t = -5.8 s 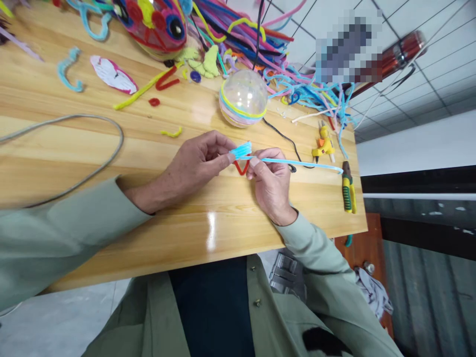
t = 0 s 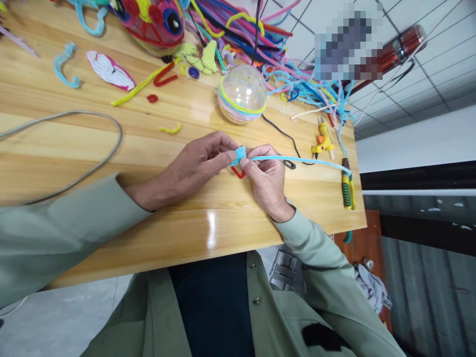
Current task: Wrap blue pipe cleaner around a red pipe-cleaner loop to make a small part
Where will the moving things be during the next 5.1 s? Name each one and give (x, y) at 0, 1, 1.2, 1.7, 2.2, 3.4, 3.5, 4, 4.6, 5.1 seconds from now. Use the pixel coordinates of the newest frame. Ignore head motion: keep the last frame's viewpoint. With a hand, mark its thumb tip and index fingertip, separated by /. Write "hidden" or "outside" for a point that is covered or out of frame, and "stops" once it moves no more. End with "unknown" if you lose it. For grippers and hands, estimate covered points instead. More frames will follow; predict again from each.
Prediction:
red pipe-cleaner loop with blue pipe-cleaner wrapping: (239, 158) (239, 156) (239, 156) (239, 155) (239, 156) (242, 157) (241, 158) (238, 161) (236, 165) (278, 112)
left hand: (247, 156)/(238, 156) (246, 162)/(238, 158) (248, 162)/(239, 158) (248, 161)/(239, 158) (248, 162)/(238, 160) (245, 154)/(235, 163) (248, 166)/(234, 171) (248, 173)/(235, 175) (248, 168)/(230, 173) (288, 126)/(257, 133)
right hand: (237, 156)/(248, 159) (250, 150)/(255, 150) (249, 153)/(256, 152) (249, 152)/(255, 147) (245, 155)/(251, 150) (249, 151)/(254, 150) (250, 153)/(252, 150) (247, 155)/(248, 154) (262, 150)/(249, 153) (305, 113)/(304, 91)

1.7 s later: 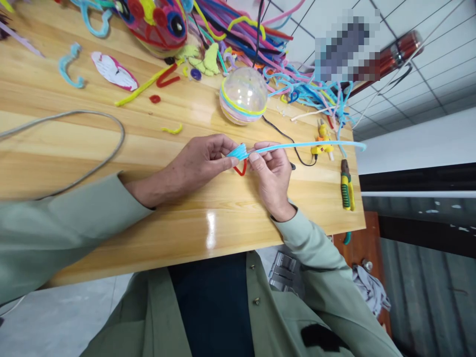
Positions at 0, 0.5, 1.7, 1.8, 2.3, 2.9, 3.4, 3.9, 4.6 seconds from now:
red pipe-cleaner loop with blue pipe-cleaner wrapping: (239, 156) (240, 156) (243, 157) (242, 158) (239, 161) (237, 165) (279, 113) (360, 64) (357, 59)
left hand: (249, 161)/(239, 159) (249, 162)/(239, 160) (246, 154)/(236, 164) (248, 166)/(235, 171) (248, 173)/(236, 175) (249, 168)/(231, 173) (288, 127)/(258, 134) (399, 80)/(333, 87) (397, 68)/(340, 90)
right hand: (250, 152)/(256, 147) (246, 155)/(252, 150) (249, 151)/(255, 150) (251, 153)/(253, 151) (248, 155)/(249, 154) (263, 151)/(249, 154) (305, 115)/(305, 93) (358, 74)/(381, 41) (365, 63)/(364, 57)

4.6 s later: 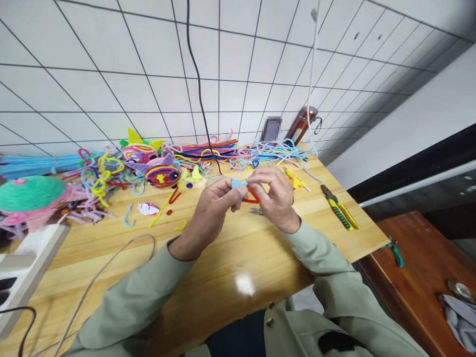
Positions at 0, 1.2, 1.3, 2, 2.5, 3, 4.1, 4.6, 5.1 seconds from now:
red pipe-cleaner loop with blue pipe-cleaner wrapping: (241, 186) (238, 185) (239, 185) (237, 183) (237, 181) (236, 182) (234, 180) (227, 176) (216, 169)
small black thread snips: (257, 211) (257, 211) (257, 211) (257, 211) (257, 211) (257, 211) (257, 211) (257, 211) (276, 184)
left hand: (252, 190)/(242, 198) (248, 185)/(236, 197) (248, 185)/(237, 196) (245, 183)/(241, 192) (247, 183)/(238, 186) (248, 183)/(235, 183) (246, 184)/(237, 181) unknown
right hand: (249, 181)/(244, 184) (252, 181)/(241, 184) (257, 183)/(241, 184) (242, 188)/(240, 186) (242, 184)/(241, 184) (241, 183)/(239, 184) (238, 186)/(237, 185) (277, 208)/(277, 204) (276, 188)/(277, 188)

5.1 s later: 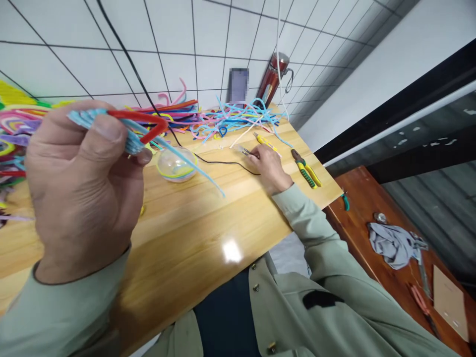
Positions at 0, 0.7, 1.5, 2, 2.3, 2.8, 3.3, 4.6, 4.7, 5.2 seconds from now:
red pipe-cleaner loop with blue pipe-cleaner wrapping: (125, 126) (179, 149) (169, 145) (176, 142) (176, 143) (175, 148) (186, 152) (186, 153) (184, 151) (190, 150)
left hand: (141, 124)/(109, 112) (177, 138)/(173, 146) (170, 131)/(166, 144) (177, 144)/(170, 146) (186, 148)/(179, 148) (199, 155)/(186, 155) (196, 156)/(195, 159) (202, 157)/(194, 160) (204, 154)/(191, 156) (203, 157)/(190, 158)
right hand: (247, 157)/(248, 158) (180, 171)/(192, 155) (164, 160)/(182, 145) (173, 151)/(189, 141) (183, 154)/(183, 138) (182, 149)/(181, 146) (190, 146)/(193, 153) (190, 147)/(198, 158) (185, 144)/(194, 149) (187, 159)/(199, 151)

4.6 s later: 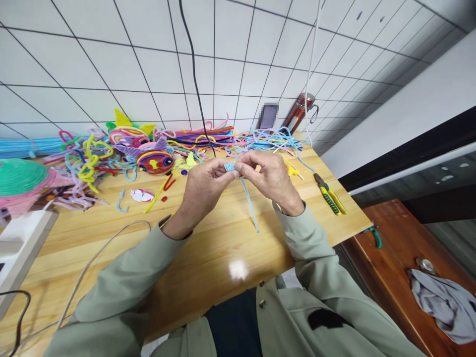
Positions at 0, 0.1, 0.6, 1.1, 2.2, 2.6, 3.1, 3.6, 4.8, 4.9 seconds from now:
red pipe-cleaner loop with blue pipe-cleaner wrapping: (231, 168) (231, 166) (235, 166) (246, 177) (228, 200) (217, 207) (222, 203) (224, 208) stops
left hand: (243, 172)/(235, 173) (247, 170)/(234, 170) (246, 172)/(233, 171) (250, 177)/(243, 171) (236, 204)/(230, 210) (223, 205)/(219, 216) (229, 207)/(221, 213) (224, 203)/(220, 211) (233, 208)/(224, 215) (232, 208)/(223, 214)
right hand: (235, 163)/(239, 172) (234, 161)/(237, 165) (235, 172)/(239, 167) (246, 182)/(247, 172) (234, 203)/(234, 191) (242, 204)/(240, 198) (229, 207)/(231, 205) (223, 208)/(233, 211) (226, 210)/(233, 213) (226, 211)/(232, 210)

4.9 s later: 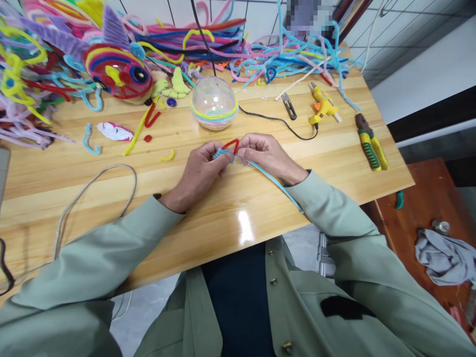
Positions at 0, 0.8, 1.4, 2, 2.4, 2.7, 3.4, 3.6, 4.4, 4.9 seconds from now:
left hand: (239, 151)/(228, 161) (238, 152)/(227, 161) (233, 153)/(227, 160) (231, 155)/(226, 162) (226, 152)/(221, 161) (226, 152)/(222, 160) (239, 149)/(223, 166) stops
right hand: (232, 154)/(240, 156) (232, 157)/(239, 157) (233, 153)/(238, 158) (232, 161)/(234, 158) (232, 159)/(229, 158) (230, 156)/(231, 157) (231, 157)/(238, 154) (230, 158)/(235, 152) (231, 151)/(235, 149) (227, 158)/(234, 147)

